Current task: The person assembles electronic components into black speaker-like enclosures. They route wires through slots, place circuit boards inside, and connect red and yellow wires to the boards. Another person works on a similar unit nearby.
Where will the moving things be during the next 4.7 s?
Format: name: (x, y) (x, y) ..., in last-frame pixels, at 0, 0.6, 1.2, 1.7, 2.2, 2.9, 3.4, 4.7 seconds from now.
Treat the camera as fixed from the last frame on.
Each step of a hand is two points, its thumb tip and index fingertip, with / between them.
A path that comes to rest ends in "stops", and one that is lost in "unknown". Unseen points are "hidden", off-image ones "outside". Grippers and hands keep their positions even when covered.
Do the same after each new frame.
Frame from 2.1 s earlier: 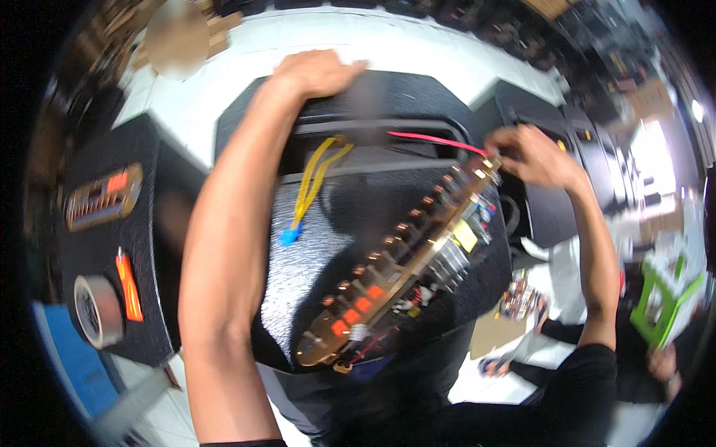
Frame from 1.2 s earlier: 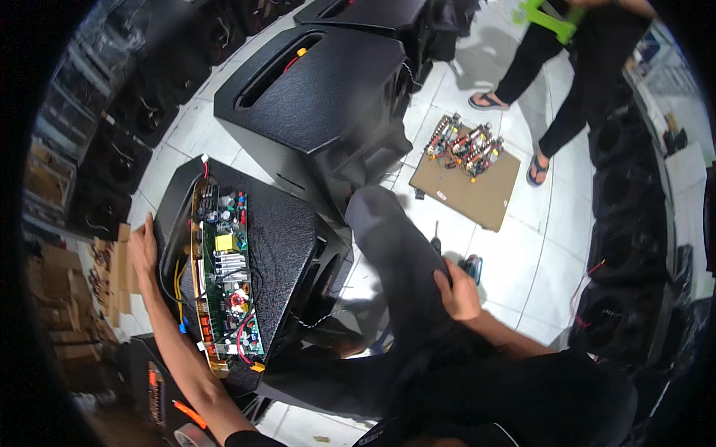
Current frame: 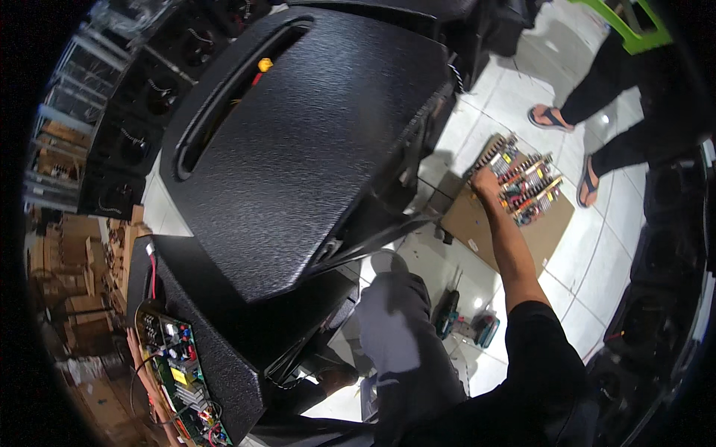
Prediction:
amplifier circuit board with gold faceplate: (493, 159) (506, 164) (594, 270) outside outside outside outside outside
red cable with white connector: hidden hidden hidden (461, 430) (400, 398) outside outside (596, 260)
left hand: (141, 347)/(131, 329) (149, 343)/(137, 327) (124, 434)/(115, 415) (397, 444)/(413, 409) outside/(234, 373) outside outside (326, 402)/(379, 345)
right hand: (475, 174)/(477, 178) (505, 148)/(506, 158) (607, 227)/(612, 249) outside (471, 420)/(480, 391) (442, 426)/(433, 417) (417, 382)/(416, 324) (672, 173)/(681, 108)

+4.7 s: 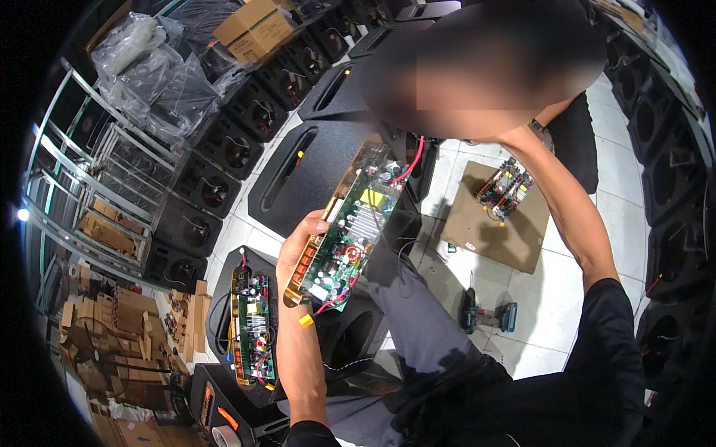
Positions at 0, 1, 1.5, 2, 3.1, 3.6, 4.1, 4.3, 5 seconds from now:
amplifier circuit board with gold faceplate: (352, 226) (350, 229) (358, 239) (346, 245) (357, 238) (356, 239) (350, 245) (351, 248) (358, 267)
red cable with white connector: (416, 160) (423, 209) (438, 229) (424, 241) (377, 239) (384, 228) (409, 219) (408, 228) (425, 251)
left hand: (324, 222)/(345, 212) (321, 229)/(344, 216) (322, 243)/(344, 227) (319, 250)/(337, 226) (336, 251)/(352, 227) (337, 258)/(353, 230) (326, 256)/(348, 225) (329, 258)/(352, 229) (335, 275)/(357, 247)
right hand: (433, 108)/(408, 89) (408, 191)/(403, 176) (413, 209)/(405, 195) (413, 207)/(408, 198) (399, 223)/(388, 175) (407, 213)/(387, 171) (400, 195)/(379, 184) (402, 202)/(384, 194) (414, 222)/(407, 218)

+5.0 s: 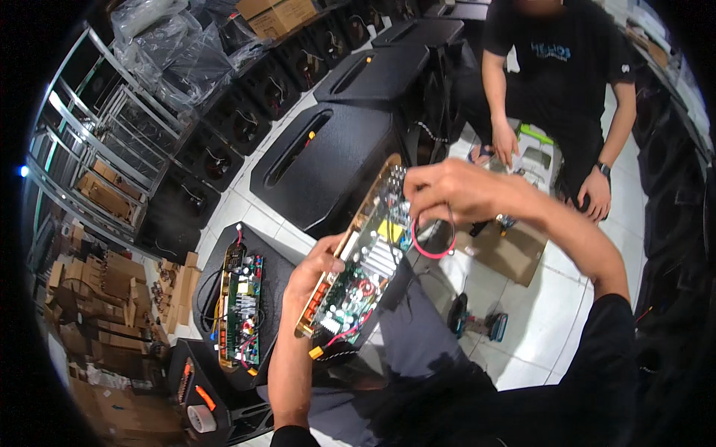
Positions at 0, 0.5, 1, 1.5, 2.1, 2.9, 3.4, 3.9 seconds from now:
amplifier circuit board with gold faceplate: (360, 263) (385, 317) (389, 319) (387, 321) (387, 322) (378, 306) (321, 163) (328, 161)
red cable with white connector: (432, 255) (444, 324) (447, 320) (445, 318) (451, 320) (509, 292) (495, 282) (480, 258)
left hand: (335, 268)/(360, 241) (369, 323)/(392, 303) (394, 322)/(401, 301) (390, 322)/(390, 290) (391, 323)/(391, 295) (390, 303)/(383, 262) (327, 146)/(332, 148) (333, 148)/(334, 155)
right hand: (425, 224)/(419, 219) (449, 297)/(431, 293) (453, 298)/(437, 291) (451, 291)/(437, 287) (456, 291)/(442, 287) (507, 291)/(510, 296) (499, 296)/(501, 298) (486, 272)/(487, 278)

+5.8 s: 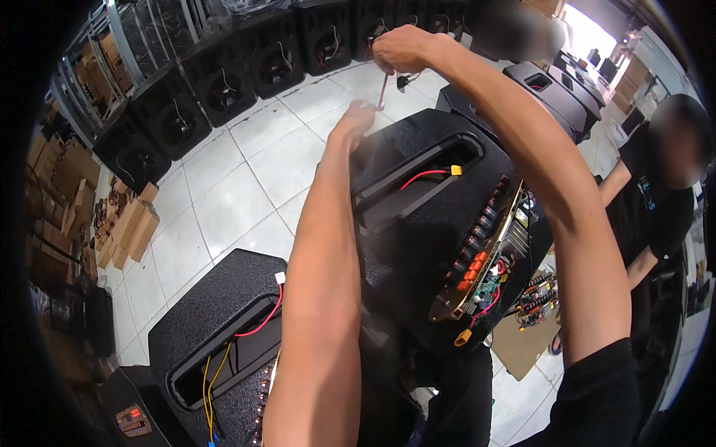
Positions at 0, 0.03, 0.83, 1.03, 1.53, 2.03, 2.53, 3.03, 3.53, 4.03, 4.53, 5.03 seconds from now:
red cable with white connector: (383, 89) (379, 91) (366, 107) (363, 125) hidden hidden hidden hidden hidden hidden hidden hidden
left hand: (372, 111)/(360, 109) (379, 113)/(365, 107) (360, 135)/(356, 142) (361, 138)/(358, 145) (356, 145)/(354, 150) (355, 139)/(353, 144) (354, 135)/(353, 136) (364, 138)/(359, 142) (360, 123)/(356, 127) (352, 120)/(348, 123) (359, 122)/(352, 125) (380, 123)/(371, 135)
right hand: (391, 64)/(391, 66) (386, 69)/(387, 73) (387, 95)/(384, 89) (414, 87)/(408, 75) (455, 99)/(448, 84) (394, 112)/(393, 100) (365, 131)/(380, 127) (425, 167)/(423, 167) (420, 174)/(412, 172) (403, 179)/(398, 183) (396, 186)/(394, 168) (393, 192)/(393, 176)

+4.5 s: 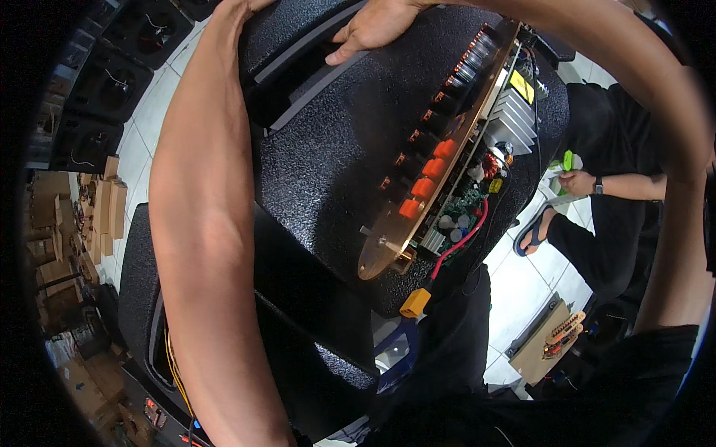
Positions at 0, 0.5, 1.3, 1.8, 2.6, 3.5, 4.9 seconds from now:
left hand: (281, 4)/(278, 10) outside/(306, 16) outside/(308, 11) outside/(304, 8) (302, 3)/(298, 10) (297, 15)/(299, 21) (292, 11)/(294, 20)
right hand: (327, 65)/(334, 45) (325, 74)/(337, 56) (317, 68)/(340, 56) (321, 67)/(343, 57) (342, 34)/(368, 39) outside (490, 9)/(482, 6)

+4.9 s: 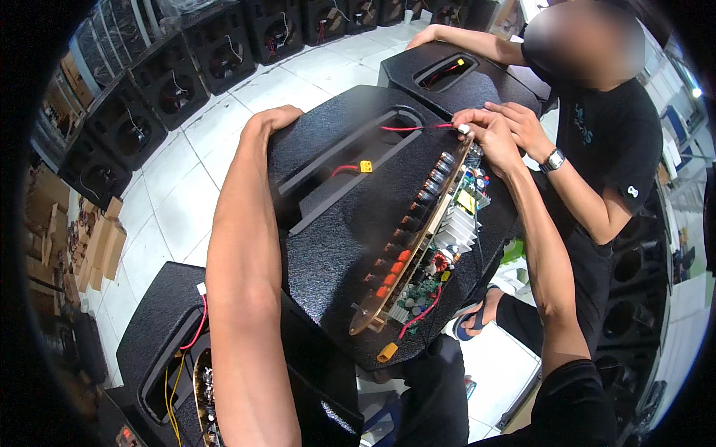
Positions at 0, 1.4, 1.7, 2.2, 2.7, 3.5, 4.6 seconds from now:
amplifier circuit board with gold faceplate: (205, 402) (205, 402) (205, 402) (205, 402) (205, 402) (244, 432) (128, 354)
red cable with white connector: (417, 127) (399, 145) stops
red cable with white connector: (200, 327) (200, 327) (200, 327) (200, 327) (215, 277) (209, 298) (217, 298)
black speaker enclosure: (179, 352) (179, 352) (179, 352) (179, 352) (179, 352) (179, 352) (223, 412)
left hand: (302, 121)/(303, 128) (281, 120)/(269, 126) (285, 96)/(268, 89) outside/(156, 428) outside (235, 441)/(207, 416) (118, 357)/(115, 359)
right hand: (459, 128)/(453, 126) (441, 121)/(427, 108) (462, 109)/(451, 103) (443, 379)/(434, 361) (222, 252)/(226, 227) (202, 249)/(200, 226) (207, 260)/(199, 238)

